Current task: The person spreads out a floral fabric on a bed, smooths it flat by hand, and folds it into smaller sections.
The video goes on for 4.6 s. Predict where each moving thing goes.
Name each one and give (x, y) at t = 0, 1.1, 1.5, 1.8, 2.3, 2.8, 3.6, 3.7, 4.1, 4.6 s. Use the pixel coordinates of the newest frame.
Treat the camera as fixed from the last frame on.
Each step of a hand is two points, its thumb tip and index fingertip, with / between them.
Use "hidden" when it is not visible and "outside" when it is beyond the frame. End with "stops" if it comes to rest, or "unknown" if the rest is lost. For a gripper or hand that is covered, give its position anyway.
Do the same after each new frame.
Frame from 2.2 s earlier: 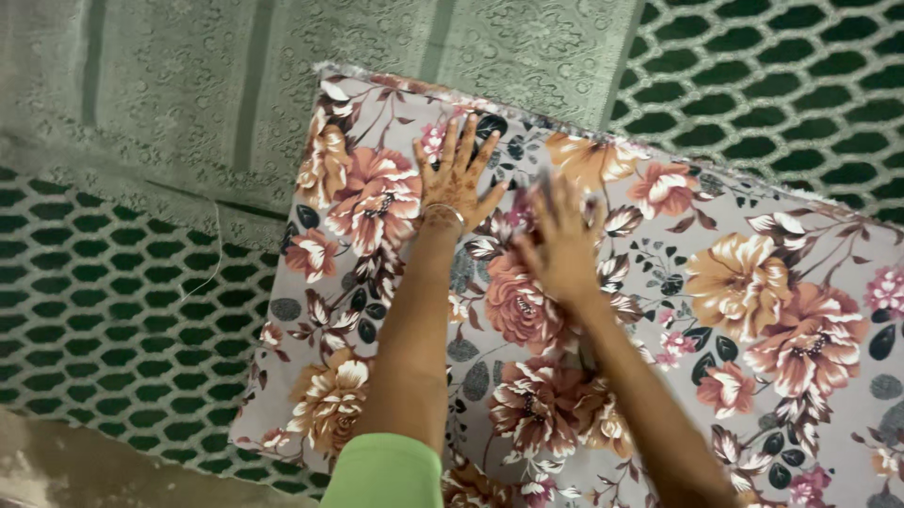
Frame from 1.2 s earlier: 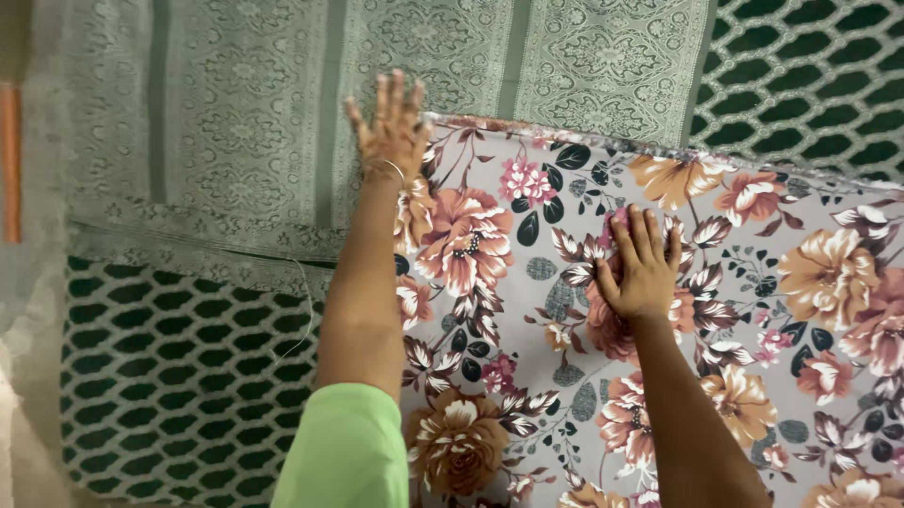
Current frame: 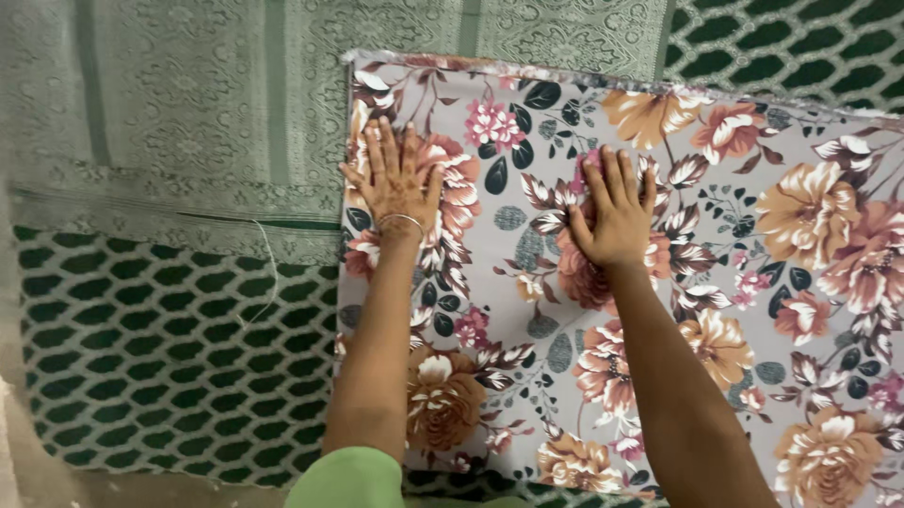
left hand: (445, 172)/(413, 127) (447, 181)/(413, 139) (443, 175)/(417, 130) (448, 168)/(420, 124) (474, 160)/(445, 113) (690, 237)/(684, 187) (720, 300)/(723, 250) (719, 300)/(720, 251) (723, 295)/(718, 244) (725, 294)/(723, 243)
right hand: (574, 207)/(590, 162) (710, 169)/(759, 139) (554, 173)/(583, 111) (808, 173)/(871, 147) (654, 302)/(682, 258) (750, 348)/(789, 313) (733, 338)/(763, 288) (783, 314)/(809, 263) outside outside

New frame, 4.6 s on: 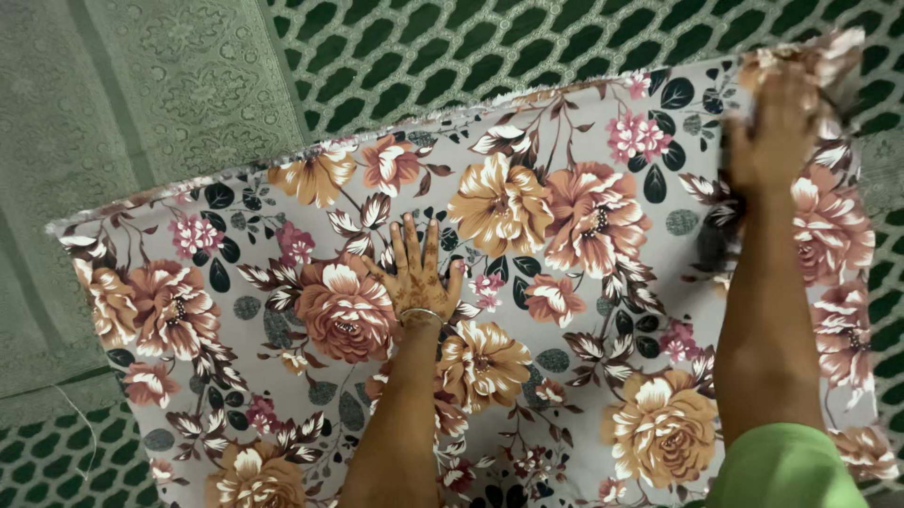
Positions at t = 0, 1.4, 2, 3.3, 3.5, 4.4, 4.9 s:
left hand: (459, 263)/(431, 219) (399, 286)/(367, 245) (417, 338)/(392, 301) (631, 468)/(637, 417) (552, 491)/(541, 444) (445, 449)/(435, 405) (273, 421)/(226, 396)
right hand: (714, 112)/(757, 67) (748, 270)/(798, 255) (749, 440)/(803, 430) (665, 436)/(714, 416) (660, 445)/(714, 428) (401, 458)/(408, 422) (503, 415)/(517, 382)

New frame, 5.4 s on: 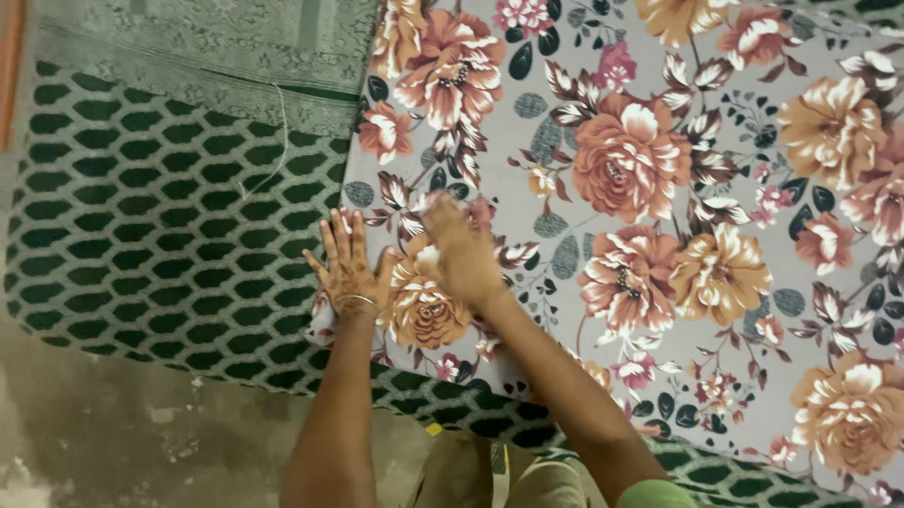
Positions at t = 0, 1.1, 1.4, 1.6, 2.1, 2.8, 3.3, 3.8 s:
grey floral fabric: (734, 226) (734, 226) (734, 226) (734, 226) (734, 226) (734, 226) (734, 226) (775, 267)
left hand: (392, 251)/(353, 212) (384, 274)/(352, 238) (382, 283)/(350, 245) (374, 286)/(344, 248) (353, 286)/(316, 246) (364, 286)/(326, 249) (462, 420)/(441, 389) (495, 409)/(451, 392)
right hand: (433, 253)/(446, 204) (360, 56)/(401, 18) (366, 88)/(384, 47) (367, 229)/(373, 183) (366, 436)/(363, 385) (712, 396)/(766, 394) (729, 433)/(782, 431) (820, 454)/(870, 453)

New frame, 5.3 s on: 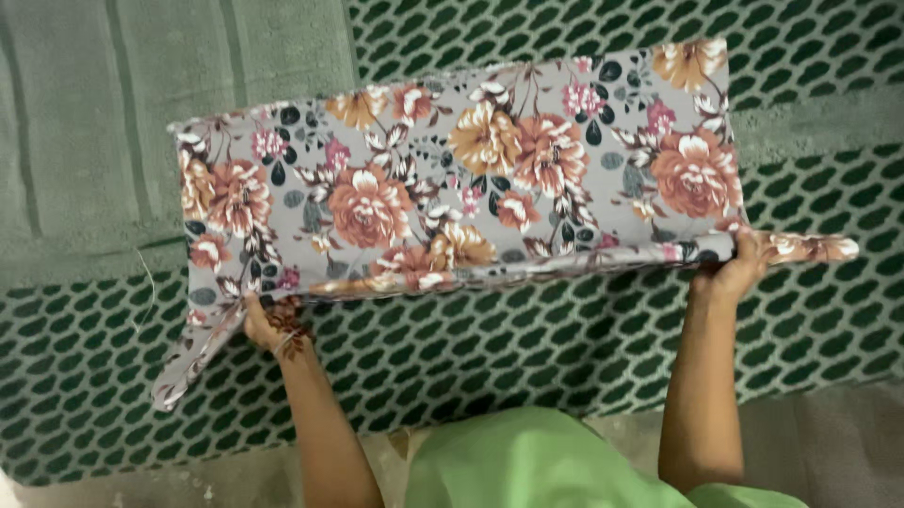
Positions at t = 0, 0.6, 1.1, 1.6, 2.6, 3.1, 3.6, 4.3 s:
grey floral fabric: (466, 198) (436, 161) (397, 142) (385, 114) (366, 62) (354, 33) outside outside
left hand: (247, 295)/(266, 300) (224, 133)/(249, 144) (256, 101)/(259, 110) (431, 130)/(420, 92) (391, 80)/(387, 70) (394, 82)/(391, 78) (384, 77)/(383, 74) (381, 144)/(360, 118)
right hand: (738, 233)/(753, 226) (671, 43)/(678, 52) (597, 14)/(604, 6) (557, 104)/(583, 70) (501, 21)/(500, 13) (490, 24)/(491, 8) (567, 2)/outside (586, 78)/(610, 42)

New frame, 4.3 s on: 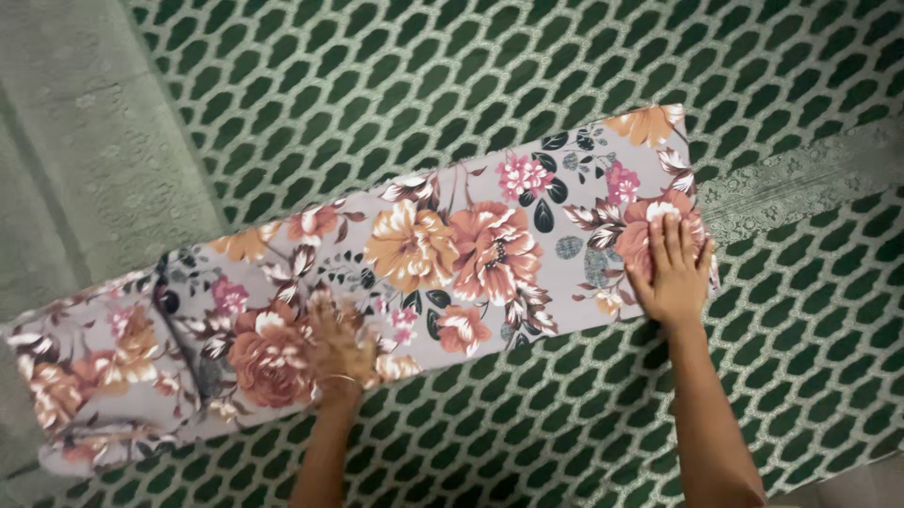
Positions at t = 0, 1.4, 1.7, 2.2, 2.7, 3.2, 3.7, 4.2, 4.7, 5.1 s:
grey floral fabric: (374, 289) (419, 331) (412, 337) (412, 382) (431, 389) (402, 408) (454, 376) (478, 360) (485, 349) (477, 308)
left hand: (384, 327)/(353, 295) (189, 380)/(187, 370) (192, 416)/(181, 405) outside outside outside outside (201, 431)/(203, 436) (173, 427)/(178, 425) (174, 455)/(142, 468)
right hand: (628, 264)/(652, 222) (447, 356)/(451, 357) (445, 362)/(454, 365) (454, 439)/(464, 435) (350, 464)/(364, 448) (172, 499)/(181, 481) outside/(324, 495) outside/(328, 490) outside/(337, 492) (321, 469)/(320, 440)

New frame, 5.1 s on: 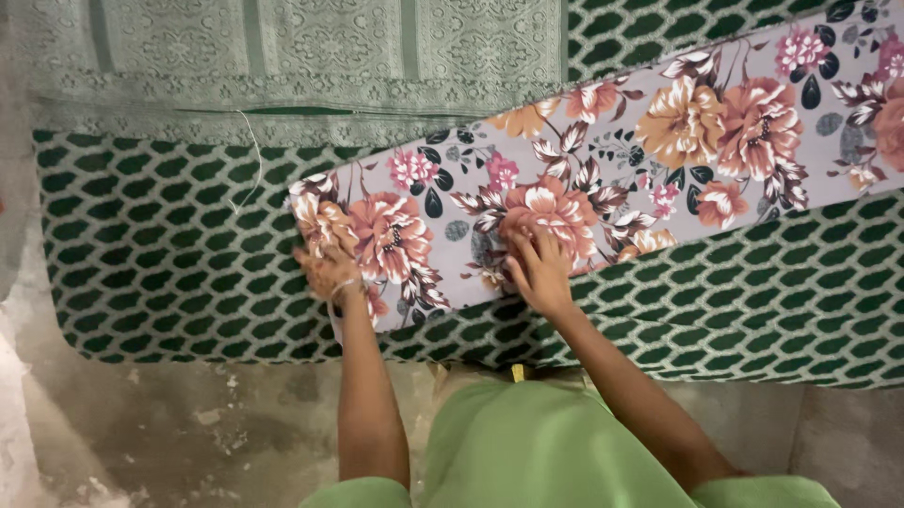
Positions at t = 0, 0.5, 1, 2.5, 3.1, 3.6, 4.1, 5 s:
left hand: (322, 242)/(288, 249) (397, 253)/(367, 249) (585, 271)/(567, 232) (659, 122)/(635, 83) (658, 108)/(638, 63) (658, 92)/(633, 53) (674, 73)/(655, 33) (380, 175)/(350, 161)
right hand: (510, 262)/(513, 233) (594, 223)/(603, 194) (712, 223)/(750, 192) (808, 29)/outside (785, 141)/(791, 98) outside (672, 123)/(685, 84) (648, 126)/(664, 92)

